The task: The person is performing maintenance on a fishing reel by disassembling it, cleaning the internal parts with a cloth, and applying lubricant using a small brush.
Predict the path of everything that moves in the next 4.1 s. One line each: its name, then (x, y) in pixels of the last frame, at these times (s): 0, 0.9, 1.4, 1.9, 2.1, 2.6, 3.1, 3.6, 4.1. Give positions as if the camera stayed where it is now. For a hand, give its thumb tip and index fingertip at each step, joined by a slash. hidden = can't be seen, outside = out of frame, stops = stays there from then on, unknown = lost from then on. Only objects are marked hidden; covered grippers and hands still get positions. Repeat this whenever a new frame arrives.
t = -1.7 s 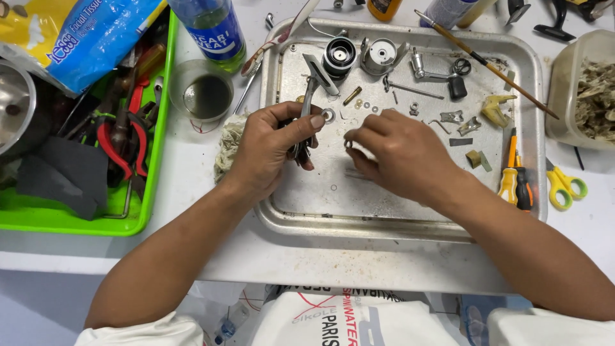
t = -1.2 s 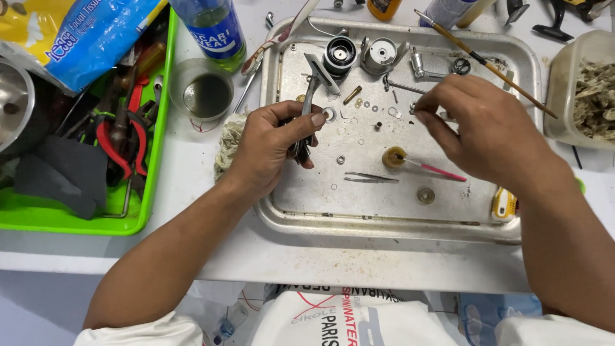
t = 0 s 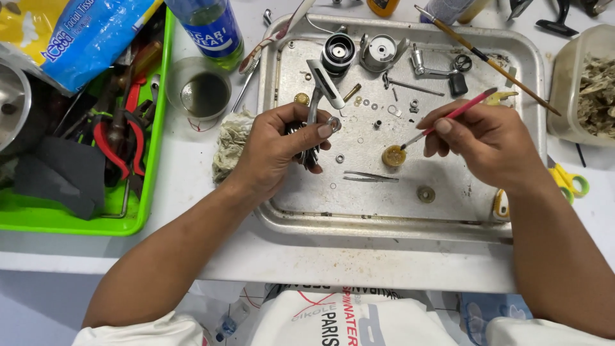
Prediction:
silver fishing reel body: (309, 127) (312, 131) (318, 137) (319, 141) (319, 141) (319, 147) (321, 152) (322, 157) (319, 148)
small pink-handled brush: (449, 117) (433, 132) (417, 180) (394, 187) (389, 194) (412, 166) (428, 167) (428, 180) (409, 193)
small steel ball bearing: (333, 123) (334, 127) (341, 136) (343, 138) (344, 139) (347, 146) (350, 155) (350, 161) (341, 149)
left hand: (329, 131)/(327, 125) (332, 135)/(335, 112) (336, 141)/(339, 125) (338, 148)/(343, 129) (340, 149)/(343, 129) (348, 156)/(351, 139) (347, 165)/(352, 145) (347, 171)/(355, 151) (332, 155)/(339, 138)
right hand: (439, 122)/(423, 126) (419, 141)/(412, 139) (401, 178)/(389, 163) (371, 175)/(370, 166) (371, 184)/(364, 175) (384, 161)/(383, 155) (401, 165)/(392, 159) (409, 180)/(386, 176) (401, 187)/(376, 178)

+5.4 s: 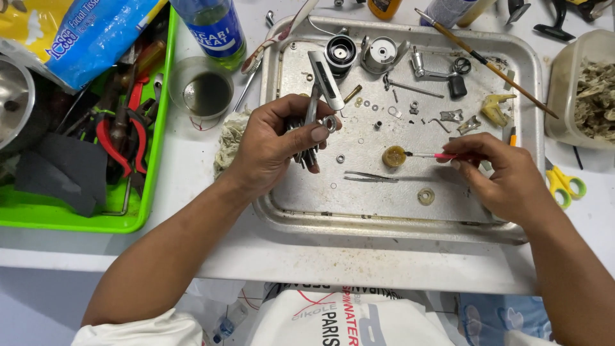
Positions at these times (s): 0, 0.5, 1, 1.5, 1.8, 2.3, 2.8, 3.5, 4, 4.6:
silver fishing reel body: (307, 130) (310, 131) (310, 133) (306, 131) (310, 134) (314, 145) (321, 160) (322, 165) (324, 164) (295, 121)
small pink-handled brush: (446, 157) (432, 164) (430, 165) hidden hidden hidden hidden hidden hidden hidden
small steel ball bearing: (329, 123) (332, 126) (333, 127) (330, 126) (333, 129) (341, 144) (351, 166) (352, 174) (354, 171) (334, 165)
thin metal bearing shield ring: (340, 159) (340, 159) (340, 159) (343, 152) (345, 147) (343, 143) hidden hidden hidden hidden
left hand: (323, 134)/(327, 111) (327, 137)/(330, 115) (329, 138)/(331, 117) (327, 134)/(330, 113) (330, 137)/(333, 116) (335, 151)/(336, 131) (344, 174)/(339, 146) (343, 183)/(339, 142) (349, 176)/(342, 138) (318, 119)/(308, 83)
right hand: (458, 165)/(449, 150) (427, 170)/(428, 157) (406, 165)/(413, 142) (343, 166)/(344, 155) (351, 156)/(351, 144) (343, 153)/(360, 130) (352, 176)/(377, 157) (352, 184)/(344, 172) (353, 179)/(347, 163) (344, 168)/(340, 161)

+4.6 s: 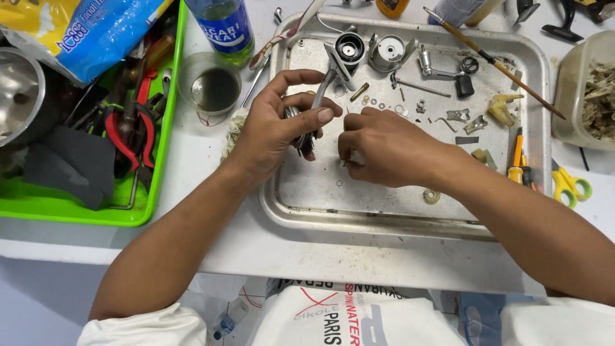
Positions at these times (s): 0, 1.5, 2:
silver fishing reel body: (308, 117) (243, 81) (250, 87)
left hand: (332, 115)/(321, 80) (211, 51)/(232, 22) (223, 63)/(240, 25)
right hand: (354, 167)/(350, 159) (374, 139)/(373, 131) (369, 142)/(374, 139)

